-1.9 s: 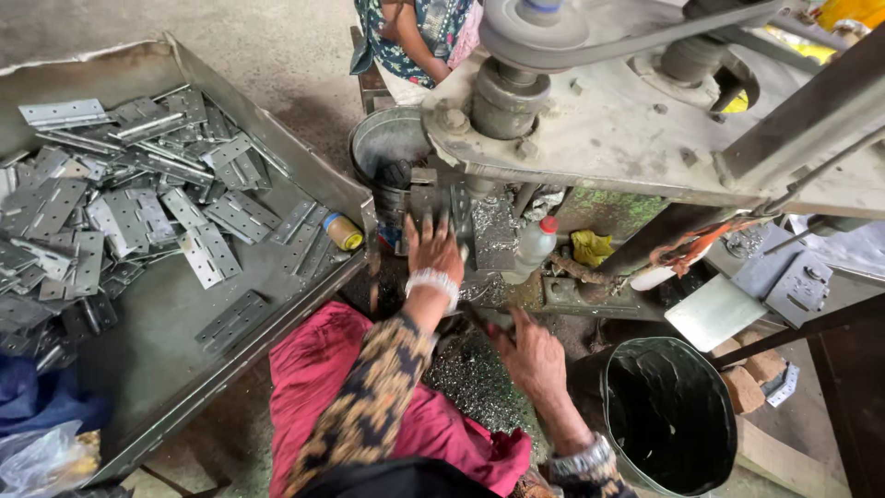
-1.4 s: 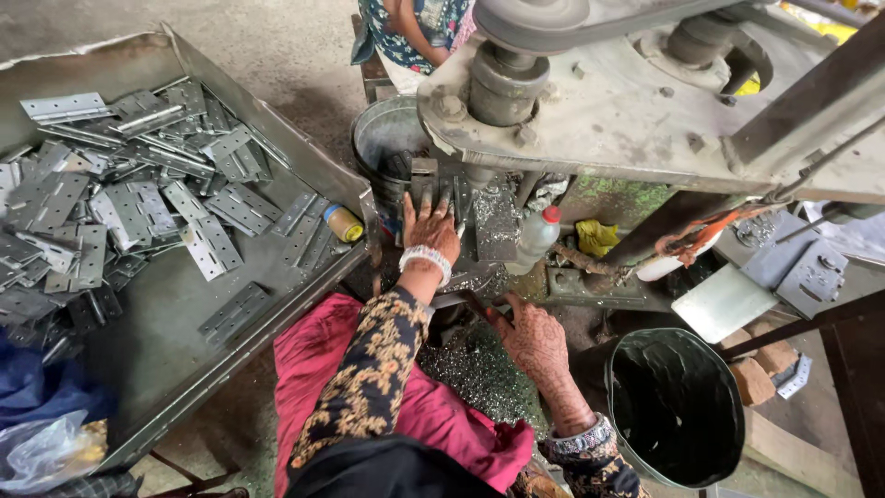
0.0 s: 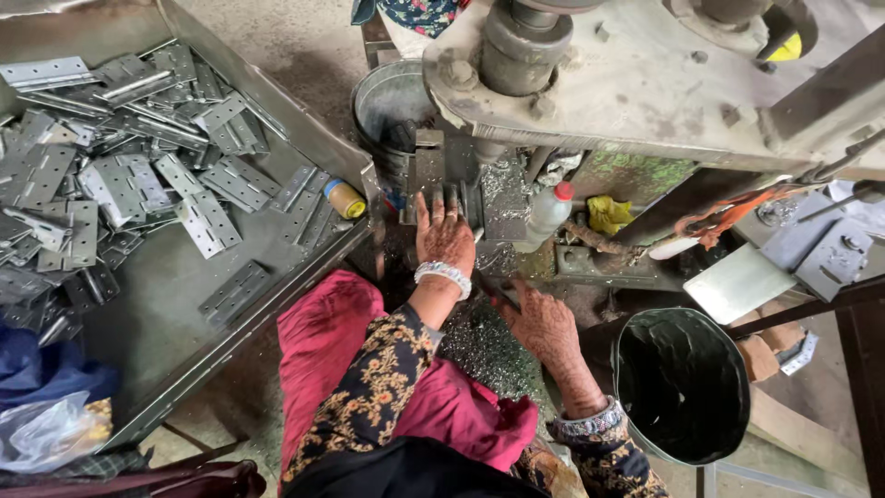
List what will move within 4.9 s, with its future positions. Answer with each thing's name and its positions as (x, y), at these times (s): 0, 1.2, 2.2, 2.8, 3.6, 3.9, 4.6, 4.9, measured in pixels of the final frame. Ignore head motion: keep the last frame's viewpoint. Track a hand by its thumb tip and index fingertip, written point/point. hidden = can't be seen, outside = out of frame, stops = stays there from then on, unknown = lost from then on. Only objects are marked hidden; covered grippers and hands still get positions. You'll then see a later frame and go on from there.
metal machine lever handle: (499, 296) (504, 331) (514, 288) (521, 299) (508, 304) (514, 310) (537, 326) (510, 304)
steel hinge: (460, 205) (462, 189) (465, 169) stops
steel hinge: (238, 183) (238, 183) (238, 183) (235, 199) (280, 250) (265, 232) (437, 290) (468, 224)
left hand: (477, 229)/(454, 205) (467, 221)/(462, 200) (319, 205)/(308, 197) (287, 207)/(286, 206) (304, 261)/(294, 249) (279, 240)/(271, 230) (446, 303)/(431, 276) (482, 238)/(485, 223)
right hand: (501, 312)/(519, 287) (498, 346)/(514, 334) (524, 269)/(540, 257) (539, 295)/(555, 286) (511, 321)/(525, 303) (515, 323)/(533, 298) (477, 318)/(478, 297) (516, 288)/(537, 247)

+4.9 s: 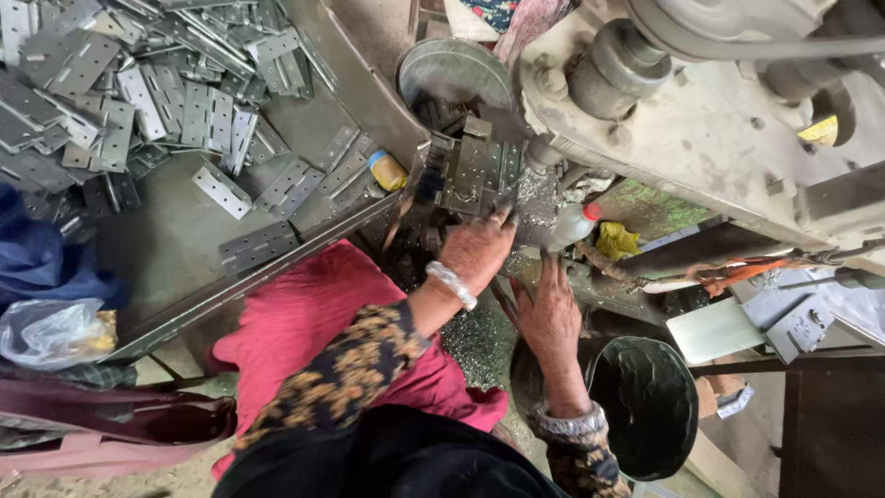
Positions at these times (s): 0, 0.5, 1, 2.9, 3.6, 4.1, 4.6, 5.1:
metal machine lever handle: (506, 303) (508, 305) (512, 299) (491, 322) (509, 307) (507, 298) (505, 298) (497, 322)
steel hinge: (501, 221) (493, 214) (498, 197) (499, 166) (515, 197) (495, 204) (494, 187) (500, 173)
left hand: (497, 236)/(503, 222) (497, 251)/(490, 240) (497, 229)/(488, 216) (491, 191)/(496, 171) (527, 213)/(522, 203) (495, 235)/(486, 217) (492, 225)/(489, 207) (494, 210)/(491, 186)
right hand: (518, 290)/(546, 257) (501, 319)/(522, 306) (503, 313)/(513, 307) (484, 348)/(500, 350) (519, 295)/(531, 283) (505, 315)/(514, 302) (509, 323)/(520, 319) (501, 334)/(515, 330)

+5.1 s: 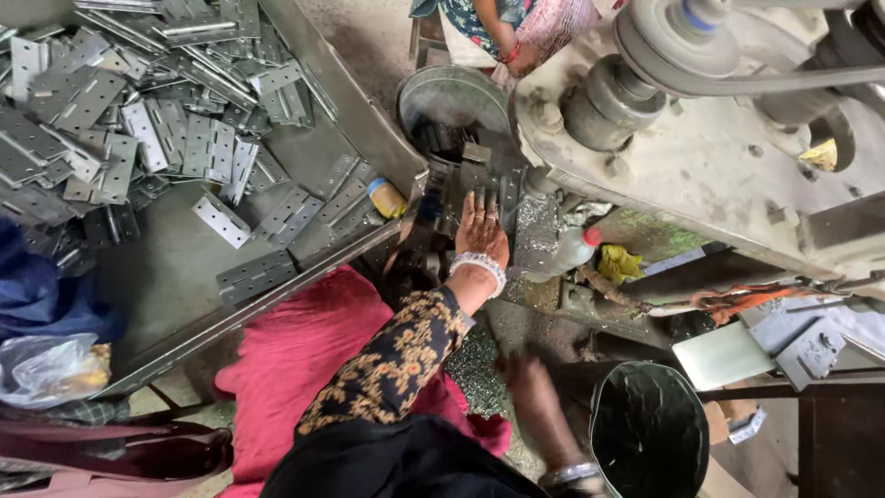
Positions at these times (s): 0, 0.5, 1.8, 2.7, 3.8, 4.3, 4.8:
metal machine lever handle: (499, 346) (497, 346) (512, 324) (497, 350) (498, 345) (494, 344) (504, 321)
steel hinge: (289, 217) (289, 217) (486, 254) (491, 232) (502, 188) (500, 186) (484, 265)
left hand: (495, 233)/(492, 210) (496, 223)/(494, 201) (500, 277)/(488, 254) (493, 257)/(489, 231) (495, 217)/(495, 196) (495, 223)/(494, 205) (485, 269)/(494, 256)
right hand: (503, 359)/(518, 354) (500, 366)/(510, 373) (510, 326)/(527, 310) (493, 361)/(511, 368) (505, 354)/(511, 362) (497, 368)/(503, 355) (500, 335)/(521, 330)

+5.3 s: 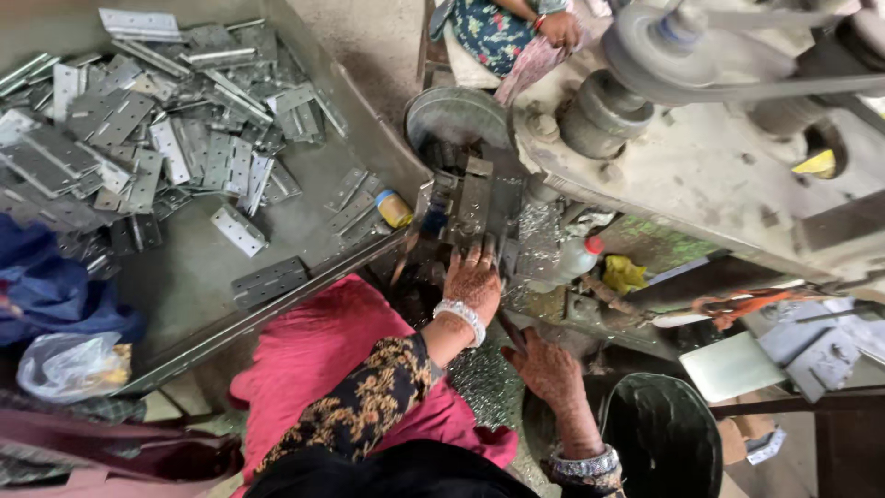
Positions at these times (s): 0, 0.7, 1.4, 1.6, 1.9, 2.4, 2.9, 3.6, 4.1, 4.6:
metal machine lever handle: (512, 332) (517, 342) (504, 358) (510, 343) (506, 352) (540, 312) stops
steel hinge: (492, 255) (502, 230) (506, 209) stops
shiny steel hinge: (239, 230) (239, 230) (239, 230) (239, 230) (239, 230) (239, 230) (239, 230) (260, 246) (262, 241) (247, 251)
left hand: (504, 272)/(496, 254) (501, 251)/(493, 234) (504, 245)/(501, 223) (500, 237)/(498, 219) (499, 236)/(498, 218) (462, 277)/(461, 252) (296, 260)/(273, 238) (262, 272)/(246, 247) (275, 278)/(235, 233) (258, 292)/(210, 256)
right hand: (502, 350)/(527, 337) (514, 362)/(523, 365) (508, 379)/(517, 375) (524, 370)/(521, 374) (505, 373)/(521, 361) outside/(361, 471) (423, 478)/(397, 427) (433, 457)/(413, 410) (454, 489)/(422, 438) outside

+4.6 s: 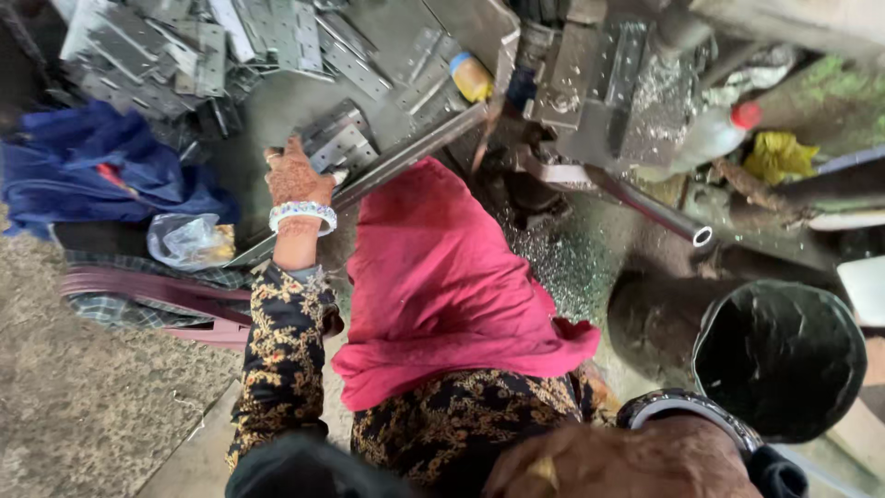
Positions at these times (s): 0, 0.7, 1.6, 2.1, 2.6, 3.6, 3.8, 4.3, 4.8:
metal machine lever handle: (650, 208) (650, 208) (607, 232) (602, 239) (586, 256) (600, 215) (612, 218) (599, 217) (581, 252)
shiny steel hinge: (325, 134) (309, 157) (597, 109) (607, 93) (610, 80) (572, 154) (623, 105) (597, 116) (600, 107)
dark steel hinge: (346, 152) (329, 131) stops
left hand: (343, 177)/(296, 141) (320, 164)/(301, 161) (608, 149)/(592, 113) (597, 131)/(590, 112) (599, 120)/(598, 87) (568, 172)/(578, 151) (621, 139)/(626, 119) (595, 152)/(579, 131) (599, 142)/(593, 114)
right hand: outside/(518, 479) (524, 460)/(484, 405) (607, 259)/(630, 252) (602, 271)/(607, 269) (585, 268)/(605, 271) (612, 217)/(635, 202) (613, 217)/(636, 208) (599, 228)/(633, 207) (583, 274)/(596, 273)

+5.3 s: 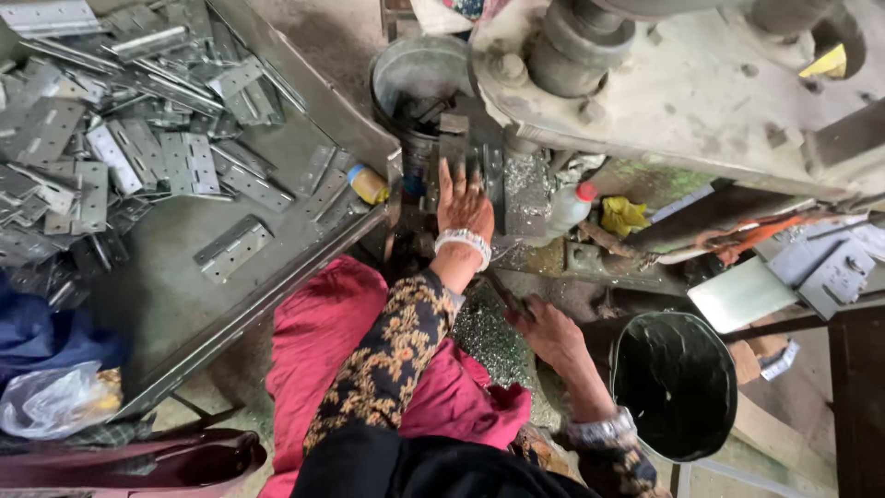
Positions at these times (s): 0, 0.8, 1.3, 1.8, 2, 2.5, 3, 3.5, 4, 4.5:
metal machine lever handle: (507, 299) (511, 306) (516, 286) (512, 285) (505, 282) (505, 288) (503, 321) (497, 312) (503, 302) (498, 322)
steel hinge: (329, 194) (329, 194) (330, 196) (319, 227) (360, 199) (478, 228) (484, 203) (484, 199) (482, 179) (486, 157)
left hand: (478, 205)/(476, 180) (456, 212)/(454, 204) (331, 187)/(313, 167) (307, 225)/(309, 223) (349, 216)/(345, 199) (491, 252)/(475, 234) (493, 225)/(477, 197) (485, 224)/(475, 202) (478, 205)/(472, 189) (480, 198)/(478, 174)
right hand: (515, 332)/(523, 329) (523, 321)/(534, 304) (533, 279)/(545, 271) (525, 287)/(537, 275) (515, 283)/(534, 267) (507, 296)/(525, 275) (503, 333)/(519, 330) (502, 332)/(519, 325) (508, 332)/(515, 331) (504, 333)/(512, 335)

